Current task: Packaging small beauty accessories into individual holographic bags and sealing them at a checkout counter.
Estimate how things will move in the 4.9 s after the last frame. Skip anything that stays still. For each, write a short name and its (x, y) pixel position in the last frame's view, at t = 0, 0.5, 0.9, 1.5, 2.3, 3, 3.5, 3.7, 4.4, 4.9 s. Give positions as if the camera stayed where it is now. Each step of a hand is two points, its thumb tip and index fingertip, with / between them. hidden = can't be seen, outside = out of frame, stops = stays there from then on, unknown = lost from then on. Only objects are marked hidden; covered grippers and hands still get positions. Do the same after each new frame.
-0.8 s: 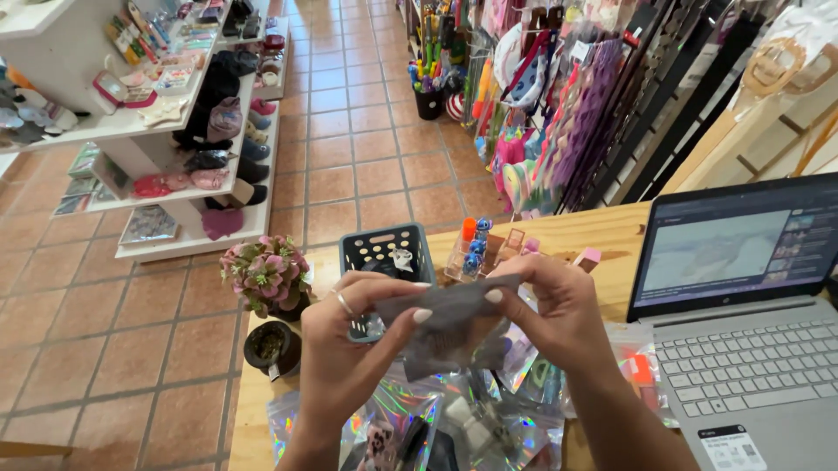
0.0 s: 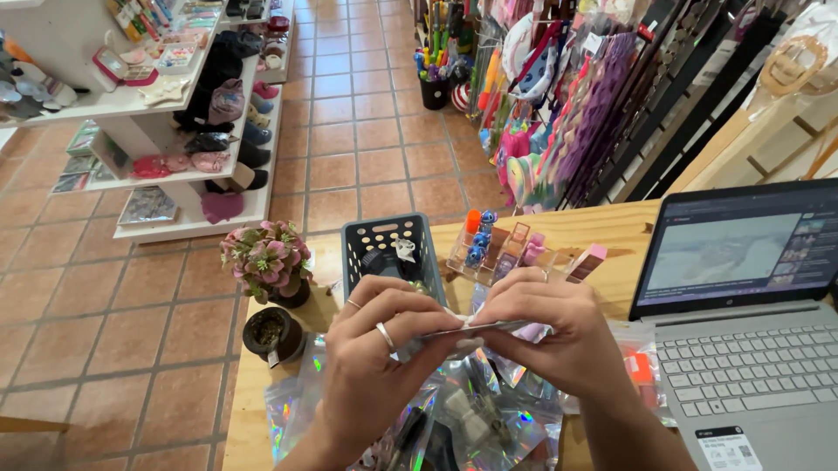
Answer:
holographic zip bag: (469, 335) (482, 344) (485, 352) (487, 364) (485, 353) (487, 359) (494, 362) (491, 355) (475, 349) (473, 346)
left hand: (465, 333)/(455, 321) (471, 342)/(466, 336) (480, 346)/(473, 340) (481, 360)/(482, 356) (476, 345)/(476, 344) (482, 363)/(477, 360) (483, 359)/(476, 358) (475, 355)/(470, 349) (459, 346)/(455, 342) (447, 345)/(444, 339)
right hand: (473, 337)/(474, 326) (480, 345)/(482, 339) (485, 349)/(490, 342) (495, 353)/(498, 355) (499, 345)/(502, 341) (505, 357)/(508, 346) (513, 351)/(513, 348) (513, 346)/(509, 336) (524, 336)/(521, 330) (530, 329)/(517, 318)

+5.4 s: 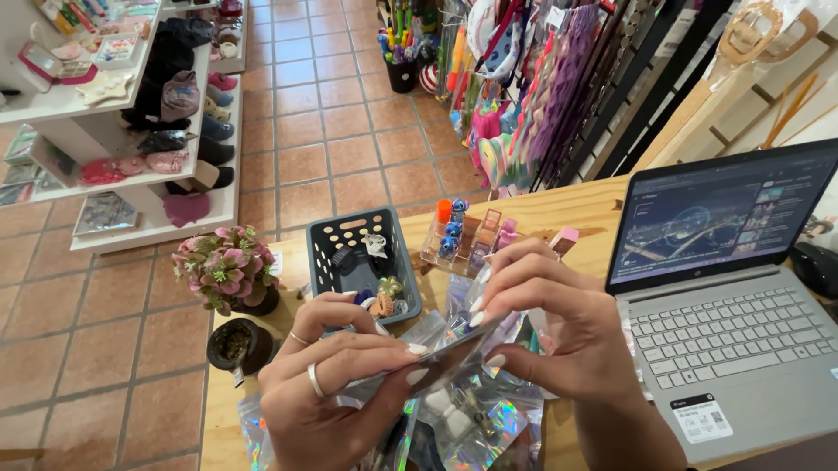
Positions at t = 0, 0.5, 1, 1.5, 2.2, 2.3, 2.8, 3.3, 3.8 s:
left hand: (417, 359)/(411, 354) (433, 358)/(430, 356) (444, 356)/(436, 355) (440, 359)/(438, 356) (423, 377)/(420, 371) (423, 385)/(423, 376) (422, 370)/(419, 355) (411, 356)/(409, 353) (416, 348)/(414, 337)
right hand: (488, 351)/(485, 321) (476, 348)/(476, 344) (459, 357)/(456, 340) (461, 355)/(467, 351) (468, 356)/(468, 352) (471, 356)/(471, 351) (483, 352)/(484, 343) (491, 352)/(481, 341) (500, 330)/(483, 324)

